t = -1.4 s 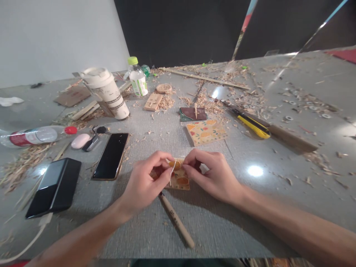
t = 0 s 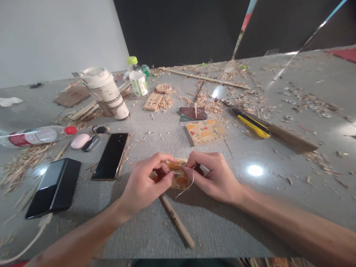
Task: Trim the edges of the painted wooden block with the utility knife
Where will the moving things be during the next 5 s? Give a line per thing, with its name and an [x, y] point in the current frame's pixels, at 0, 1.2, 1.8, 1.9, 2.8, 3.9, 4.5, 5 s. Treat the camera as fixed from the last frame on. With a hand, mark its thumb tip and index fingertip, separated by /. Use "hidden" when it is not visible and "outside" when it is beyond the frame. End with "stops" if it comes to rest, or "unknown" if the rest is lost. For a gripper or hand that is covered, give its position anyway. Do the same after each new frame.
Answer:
thin white string-like strip: [191, 182] [192, 189] [187, 176] [188, 174] [181, 173] [177, 175] [178, 173] [177, 177]
left hand: [171, 172]/[175, 166] [172, 173]/[175, 171] [166, 164]/[164, 177] [167, 164]/[162, 181] [166, 164]/[161, 184] [171, 167]/[171, 178] [172, 169]/[174, 177] [172, 170]/[175, 176]
right hand: [186, 170]/[192, 177] [181, 174]/[188, 179] [184, 169]/[190, 176] [184, 168]/[189, 175] [184, 170]/[189, 178] [180, 178]/[187, 185] [183, 176]/[187, 183] [185, 171]/[183, 177]

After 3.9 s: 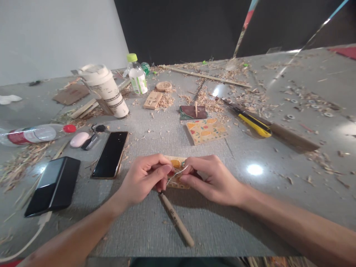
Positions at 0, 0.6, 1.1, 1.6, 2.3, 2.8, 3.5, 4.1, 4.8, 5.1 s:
thin white string-like strip: [177, 174] [178, 172] [177, 176] [183, 187] [175, 172] [174, 167] [173, 175] [174, 168] [177, 158] [182, 154]
left hand: [171, 165]/[171, 177] [172, 168]/[174, 176] [172, 169]/[175, 175] [174, 176]/[173, 185] [170, 166]/[171, 175] [170, 166]/[171, 174] [173, 170]/[174, 179] [171, 169]/[176, 176] [171, 166]/[174, 156] [171, 168]/[174, 156]
right hand: [180, 177]/[187, 184] [183, 175]/[187, 182] [186, 170]/[183, 177] [181, 177]/[184, 184] [182, 175]/[193, 183] [182, 174]/[191, 183] [184, 169]/[183, 173] [187, 164]/[185, 169] [189, 159]/[190, 164] [189, 157]/[191, 162]

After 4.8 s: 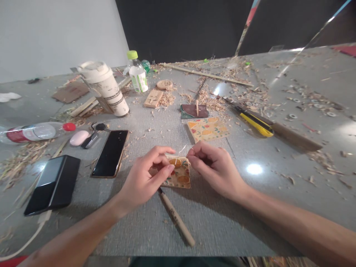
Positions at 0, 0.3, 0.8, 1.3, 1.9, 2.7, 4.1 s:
thin white string-like strip: [177, 157] [183, 153] [180, 174] [178, 166] [179, 166] [183, 162] [177, 148]
left hand: [171, 165]/[175, 155] [172, 168]/[175, 155] [190, 193]/[188, 155] [188, 194]/[190, 153] [187, 188]/[188, 159] [183, 181]/[183, 161] [167, 162]/[169, 160]
right hand: [190, 158]/[192, 164] [190, 157]/[192, 162] [184, 170]/[190, 175] [185, 168]/[190, 174] [185, 167]/[189, 173] [187, 162]/[190, 169] [185, 157]/[182, 150]

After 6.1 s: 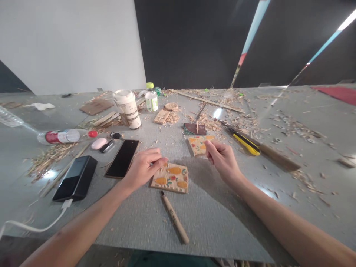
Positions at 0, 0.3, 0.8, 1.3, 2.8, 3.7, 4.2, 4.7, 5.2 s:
wooden block painted with orange fruit: [171, 177] [171, 177] [173, 178] [169, 166] [159, 158] [155, 132] stops
wooden block painted with yellow and green patterns: [200, 145] [200, 145] [200, 145] [200, 145] [200, 145] [200, 145] [200, 145] [211, 142] [198, 153]
wooden-handled carving knife: [175, 217] [175, 217] [175, 217] [175, 217] [179, 186] [185, 192] stops
left hand: [165, 157]/[154, 171] [162, 153]/[162, 161] [174, 192]/[182, 166] [171, 177]/[174, 156] [163, 163]/[151, 143] [166, 154]/[162, 144] [210, 130]/[209, 126] [211, 154]/[213, 128] [201, 163]/[201, 139]
right hand: [205, 141]/[210, 159] [209, 140]/[210, 157] [207, 144]/[205, 143] [205, 144]/[204, 144] [182, 212]/[186, 203] [180, 201]/[184, 195] [181, 200]/[185, 195] [181, 202]/[184, 195] [182, 199]/[186, 197]

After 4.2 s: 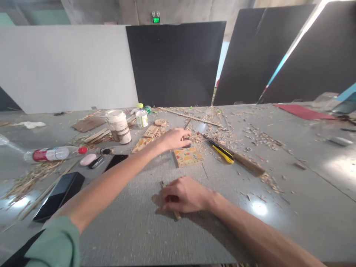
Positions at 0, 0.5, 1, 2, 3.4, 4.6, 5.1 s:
wooden block painted with yellow and green patterns: [188, 156] [190, 154] [179, 163] [170, 171] [171, 171] [147, 169] [150, 167]
wooden-handled carving knife: [171, 202] [171, 202] [171, 203] [175, 210] [193, 154] [198, 159] [199, 160]
left hand: [190, 143]/[190, 139] [193, 164]/[194, 141] [182, 172]/[183, 151] unknown
right hand: [164, 209]/[169, 205] [165, 212]/[168, 205] [166, 209]/[170, 206] [164, 212]/[169, 206] [193, 157]/[190, 153] [200, 145]/[196, 157] [199, 145]/[196, 159]

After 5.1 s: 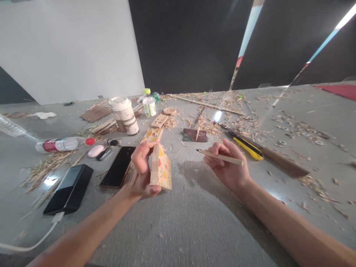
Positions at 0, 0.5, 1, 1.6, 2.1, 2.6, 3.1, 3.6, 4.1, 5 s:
wooden block painted with yellow and green patterns: [161, 168] [162, 168] [162, 168] [176, 167] [183, 165] [172, 182] [175, 181] [175, 181] [176, 180] [173, 175]
left hand: [162, 195]/[150, 144] [165, 193]/[150, 143] [165, 193]/[150, 143] [177, 184]/[162, 138] [178, 178]/[171, 139] [167, 154]/[157, 171] [168, 156]/[161, 171] [168, 155]/[155, 171] [170, 160]/[158, 172] [167, 153]/[154, 166]

